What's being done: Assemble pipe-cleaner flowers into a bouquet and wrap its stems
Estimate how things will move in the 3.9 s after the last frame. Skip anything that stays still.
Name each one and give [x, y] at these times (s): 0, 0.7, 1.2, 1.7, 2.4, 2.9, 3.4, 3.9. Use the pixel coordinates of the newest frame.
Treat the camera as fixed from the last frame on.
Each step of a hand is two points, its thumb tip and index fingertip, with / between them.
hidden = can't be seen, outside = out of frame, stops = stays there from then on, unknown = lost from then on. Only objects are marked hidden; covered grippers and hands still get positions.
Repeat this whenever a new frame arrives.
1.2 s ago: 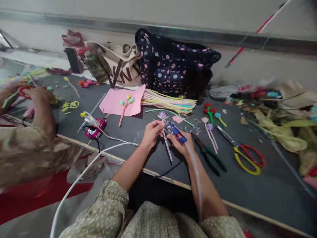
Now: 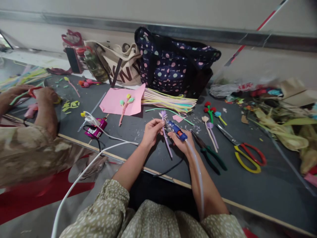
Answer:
blue hot glue gun: [178, 132] [186, 122] hidden hidden [186, 123] [192, 123] [191, 124] [189, 124]
spiky purple pipe-cleaner flower: [164, 127] [157, 124] [156, 124] [156, 124] [165, 127] [168, 131] stops
left hand: [165, 123]/[164, 123] [159, 119]/[159, 120] [157, 119]/[158, 120] [158, 119]/[159, 120] [168, 124]/[167, 125] [171, 129]/[168, 131] [172, 131]/[171, 131] [173, 131]/[172, 132]
right hand: [169, 133]/[174, 138] [179, 126]/[180, 126] unknown

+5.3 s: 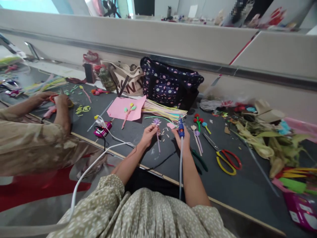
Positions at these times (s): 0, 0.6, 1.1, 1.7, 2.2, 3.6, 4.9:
blue hot glue gun: [181, 128] [165, 116] [132, 122] [136, 125] stops
spiky purple pipe-cleaner flower: [158, 130] [140, 128] [137, 134] [155, 134] [180, 146] [175, 147] [176, 146]
left hand: [159, 128]/[158, 129] [141, 124]/[141, 127] [137, 132]/[138, 134] [156, 132]/[156, 133] [180, 147]/[181, 146] [176, 148]/[176, 149] [177, 150]/[176, 150]
right hand: [173, 130]/[176, 130] [160, 121]/[164, 116] [135, 125]/[135, 123] [162, 134]/[160, 134] [178, 150]/[176, 149] [199, 145]/[197, 141] [184, 148]/[181, 150]

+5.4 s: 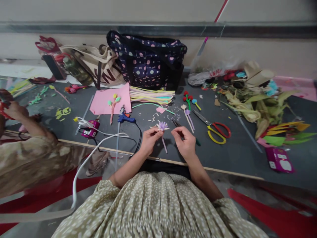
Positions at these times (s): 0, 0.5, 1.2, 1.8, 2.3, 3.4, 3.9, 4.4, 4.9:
spiky purple pipe-cleaner flower: [162, 134] [163, 133] [161, 132] [160, 134] [161, 134] [174, 123] [175, 124] [166, 122] [162, 117]
left hand: [164, 132]/[163, 133] [163, 131]/[163, 133] [162, 130]/[162, 130] [162, 129]/[161, 131] [163, 130]/[162, 132] [170, 140]/[169, 139] [167, 137]/[169, 134] [168, 123]/[167, 124] [163, 113]/[163, 114]
right hand: [173, 132]/[172, 133] [162, 137]/[163, 141] stops

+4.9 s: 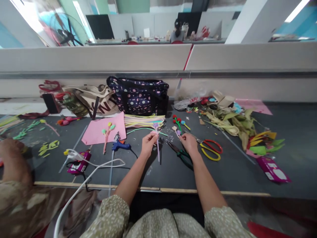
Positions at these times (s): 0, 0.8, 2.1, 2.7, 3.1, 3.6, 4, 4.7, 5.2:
cream pipe-cleaner flower: [176, 132] [176, 136] [161, 129] [161, 131] [161, 132] [161, 133] [156, 130] [156, 130] [158, 133]
rounded purple pipe-cleaner flower: [179, 134] [180, 132] [180, 139] [180, 139] [180, 139] [180, 139] [180, 136] [180, 131] [165, 137]
left hand: [158, 135]/[158, 137] [152, 135]/[153, 137] [157, 138]/[158, 139] [162, 142]/[162, 142] [162, 142]/[162, 142] [162, 142]/[162, 142] [158, 140]/[158, 141] stops
right hand: [181, 137]/[181, 138] [183, 132]/[182, 134] [166, 134]/[166, 135] [164, 137]/[165, 136] [163, 138]/[165, 137] [163, 139]/[163, 138] [174, 134]/[173, 134] [180, 134]/[180, 135] [161, 141]/[161, 139]

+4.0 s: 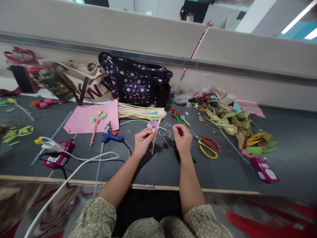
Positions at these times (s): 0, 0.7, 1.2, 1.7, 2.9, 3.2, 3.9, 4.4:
rounded purple pipe-cleaner flower: [181, 131] [180, 127] [166, 132] [164, 132] [162, 133] [162, 132] [164, 131] [168, 129]
left hand: [157, 134]/[156, 135] [155, 133]/[154, 136] [157, 135]/[157, 137] [158, 135]/[157, 136] [158, 136]/[158, 136] [158, 136]/[158, 137] [159, 136]/[159, 138] [162, 138]/[162, 140]
right hand: [174, 129]/[173, 129] [180, 130]/[179, 131] [160, 136]/[160, 134] [159, 136]/[158, 133] [160, 137]/[158, 137] [160, 137]/[159, 139] [161, 136]/[160, 136] [163, 134]/[164, 135]

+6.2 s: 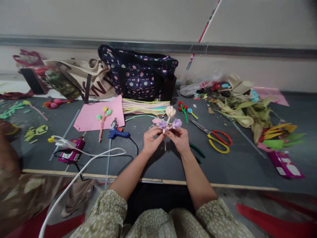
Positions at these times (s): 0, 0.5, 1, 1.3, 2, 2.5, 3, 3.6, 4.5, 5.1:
spiky purple pipe-cleaner flower: [163, 129] [165, 130] [167, 130] [166, 129] [163, 125] [168, 123] [167, 124] [165, 125] [165, 127] [162, 129]
cream pipe-cleaner flower: [169, 118] [172, 121] [174, 120] [174, 121] [166, 111] [174, 112] [172, 111] [172, 113] [172, 114] [169, 117]
rounded purple pipe-cleaner flower: [175, 126] [177, 125] [179, 124] [178, 125] [171, 118] [177, 117] [176, 118] [174, 118] [174, 120] [172, 123]

